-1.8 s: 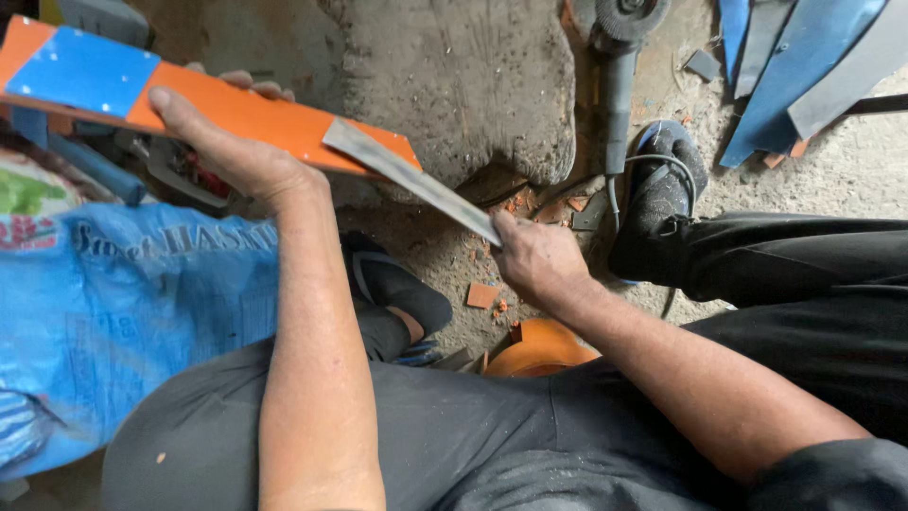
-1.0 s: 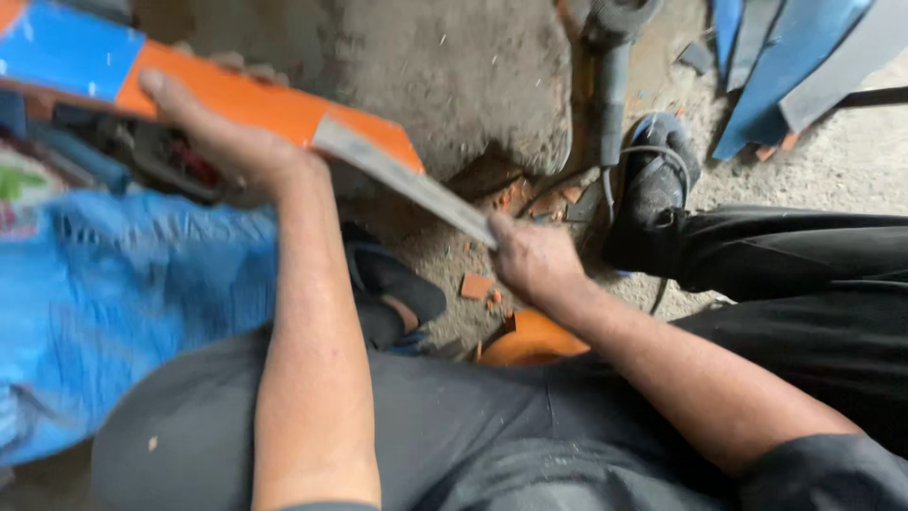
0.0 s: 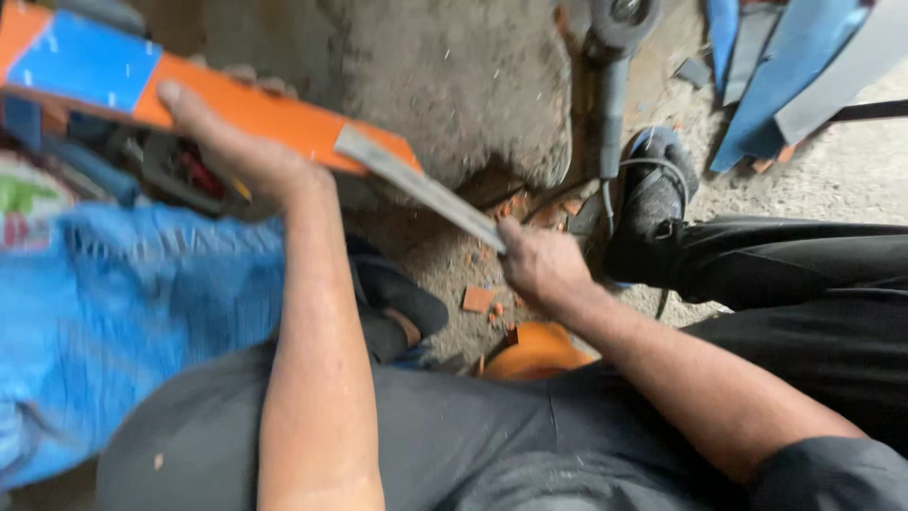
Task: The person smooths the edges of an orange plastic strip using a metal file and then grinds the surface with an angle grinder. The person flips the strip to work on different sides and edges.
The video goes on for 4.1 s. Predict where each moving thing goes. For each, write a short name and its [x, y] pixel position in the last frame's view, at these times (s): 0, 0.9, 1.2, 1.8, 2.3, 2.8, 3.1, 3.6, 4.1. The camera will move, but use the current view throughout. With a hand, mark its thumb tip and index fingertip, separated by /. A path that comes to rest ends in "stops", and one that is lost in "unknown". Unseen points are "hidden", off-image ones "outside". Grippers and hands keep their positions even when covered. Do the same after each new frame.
orange plastic sheath with blue band: [207, 99] [213, 114] [203, 95] [195, 120] [176, 110] [148, 122] [142, 130] [99, 159] [95, 173]
steel machete with blue handle: [454, 209] [447, 217] [452, 195] [474, 171] [562, 120] [569, 120] [570, 122] [580, 112] [566, 112]
left hand: [156, 94]/[198, 62] [149, 85]/[193, 53] [157, 104]/[198, 67] [139, 112]/[189, 72] [40, 111]/[143, 30] outside/[95, 44] outside/[78, 37] outside/[52, 52] outside/[50, 56]
right hand: [508, 249]/[509, 237] [506, 240]/[504, 233] [508, 239]/[511, 238] [518, 225]/[518, 224] [512, 229]/[496, 219] [512, 249]/[485, 237] [507, 253]/[483, 244] [502, 252]/[490, 251] [509, 237]/[497, 257]

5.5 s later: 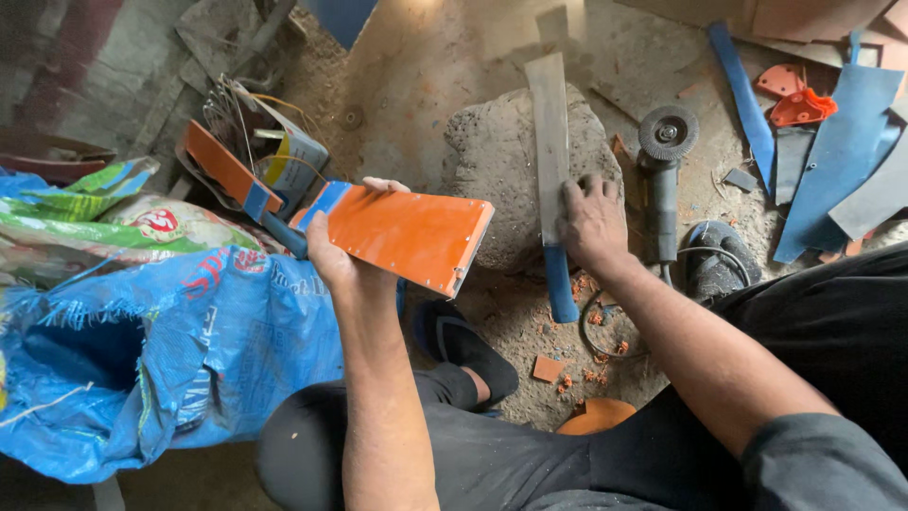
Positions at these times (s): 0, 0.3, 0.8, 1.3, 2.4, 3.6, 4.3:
orange plastic sheath with blue band: [386, 233] [375, 229] [360, 237] [354, 239] [326, 228] [419, 234] [508, 225]
left hand: [319, 211]/[365, 182] [293, 205]/[344, 173] [263, 211]/[316, 176] [253, 212]/[314, 177] [249, 213]/[304, 172] [368, 202]/[411, 186] [469, 218]/[504, 204]
right hand: [561, 219]/[564, 183] [515, 272]/[509, 257] [512, 315]/[505, 291] [505, 322]/[501, 300] [498, 315]/[487, 303] [507, 281]/[501, 218] [557, 210]/[555, 165]

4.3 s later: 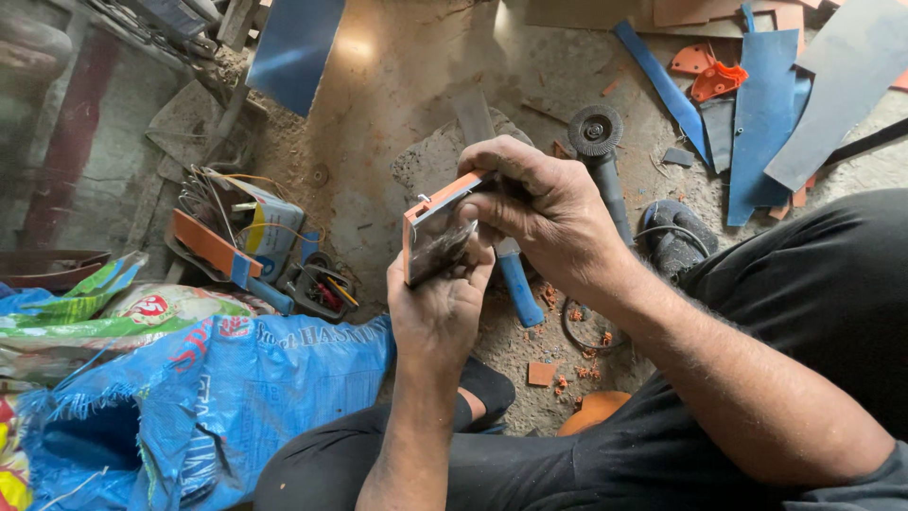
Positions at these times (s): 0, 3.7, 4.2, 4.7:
orange plastic sheath with blue band: [440, 234] hidden [127, 320] [180, 277]
right hand: [469, 209]/[461, 170] [485, 212]/[484, 206] [340, 302]/[325, 291] [336, 310]/[333, 306]

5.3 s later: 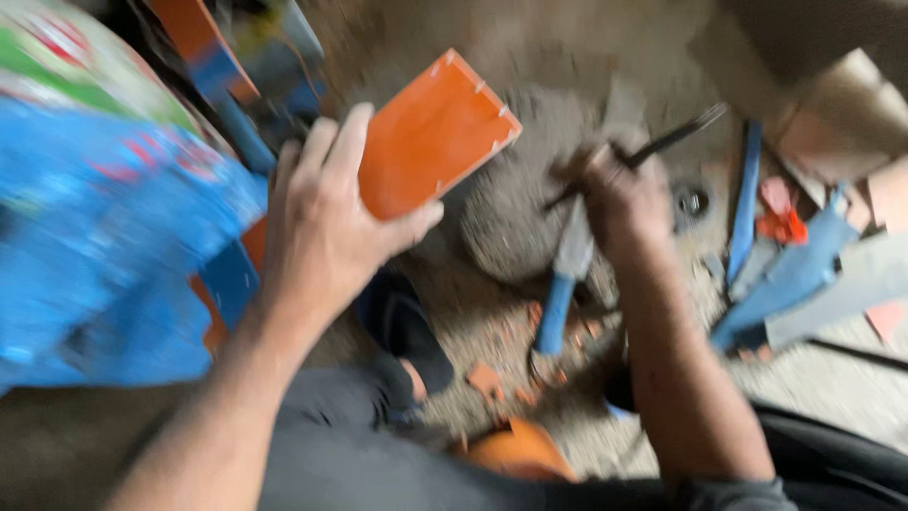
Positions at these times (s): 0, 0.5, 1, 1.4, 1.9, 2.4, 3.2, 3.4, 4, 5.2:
orange plastic sheath with blue band: [376, 177] [382, 242] [380, 244] [379, 235] [381, 247] [379, 238] [560, 240] [620, 287] [660, 337] [642, 338]
dark metal rod: [638, 156] [646, 184] [605, 201] [612, 198] [556, 212] [623, 206] [839, 230] outside outside outside
left hand: [429, 216]/[363, 111] [451, 254]/[428, 177] [445, 258]/[427, 182] [448, 257]/[427, 180] [444, 253]/[430, 182] [447, 260]/[428, 185] [586, 275]/[581, 157] [654, 335]/[659, 206] [689, 394]/[699, 272] [660, 391]/[693, 274]
right hand: [590, 153]/[585, 153] [602, 180]/[603, 185] [561, 196]/[571, 192] [559, 194]/[567, 192] [542, 195]/[540, 200] [555, 197]/[541, 201] [804, 261]/[753, 214] [874, 363]/[842, 293] [858, 395]/[866, 346] [869, 394]/[888, 388]

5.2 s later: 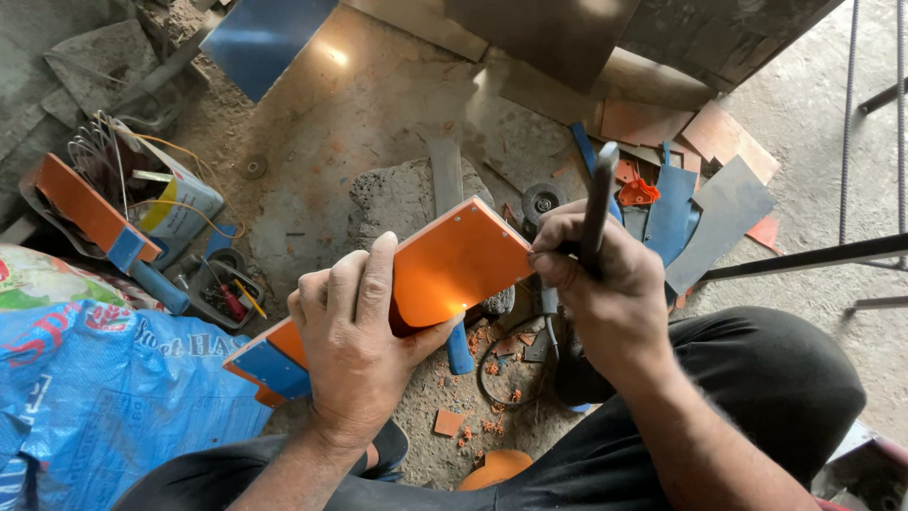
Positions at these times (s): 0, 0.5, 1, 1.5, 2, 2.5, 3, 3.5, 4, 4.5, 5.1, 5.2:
dark metal rod: [593, 234] [631, 229] [630, 233] [612, 239] [600, 245] [594, 252] [603, 228] [602, 227] [593, 233] [586, 235] [563, 235] [562, 236]
left hand: [458, 322]/[388, 238] [452, 311]/[375, 236] [456, 319]/[374, 247] [449, 317]/[374, 245] [452, 325]/[381, 243] [454, 323]/[386, 243] [454, 319]/[381, 240] [456, 326]/[380, 246] [457, 324]/[380, 243] [453, 322]/[391, 233] [445, 336]/[402, 232] [447, 336]/[404, 233]
right hand: [538, 255]/[543, 246] [571, 236]/[573, 217] [563, 252]/[558, 237] [550, 257]/[545, 248] [542, 259]/[544, 245] [539, 255]/[545, 246] [557, 241]/[554, 233] [555, 250]/[548, 244] [545, 252]/[539, 247] [553, 234]/[549, 230] [543, 230]/[535, 231] [541, 230]/[534, 230]

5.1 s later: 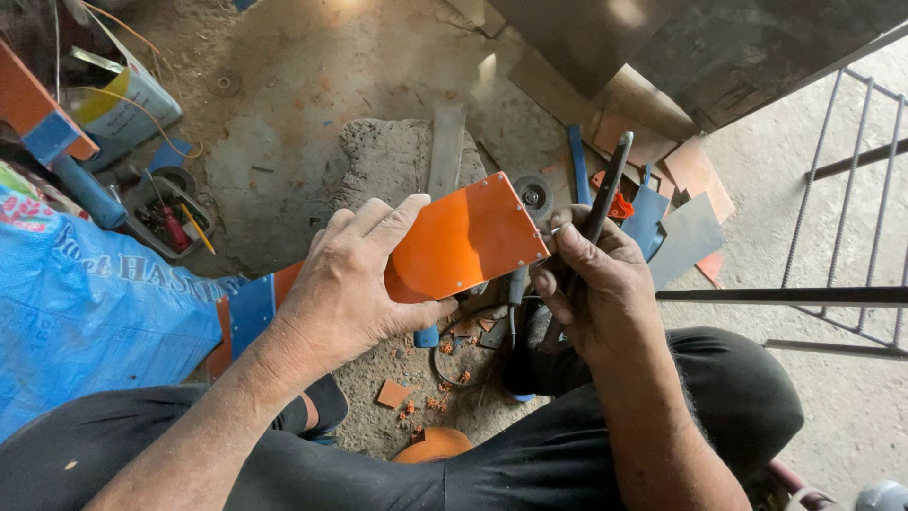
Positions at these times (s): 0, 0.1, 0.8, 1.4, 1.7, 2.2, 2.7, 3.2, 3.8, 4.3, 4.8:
orange plastic sheath with blue band: [397, 267] [398, 268] [423, 262] [379, 235] [377, 232] [335, 186] [11, 268] outside [110, 158] [409, 174] [437, 226]
dark metal rod: [589, 234] [588, 235] [578, 227] [571, 234] [548, 246] [474, 270] [387, 302] [202, 210] hidden hidden hidden
left hand: [442, 312]/[420, 193] [444, 313]/[422, 195] [456, 314]/[438, 206] [440, 257]/[388, 164] [436, 251]/[382, 159] [405, 213]/[297, 112] outside outside [211, 212]/[14, 129] [464, 198]/[388, 77] [484, 257]/[486, 148]
right hand: [573, 226]/[559, 224] [571, 224]/[558, 223] [558, 221]/[544, 217] [545, 222]/[547, 218] [519, 235]/[518, 227] [445, 290]/[449, 284] [383, 319]/[385, 315] [206, 255]/[221, 247] [259, 231]/[253, 215] [485, 209]/[485, 211] [643, 228]/[586, 213]

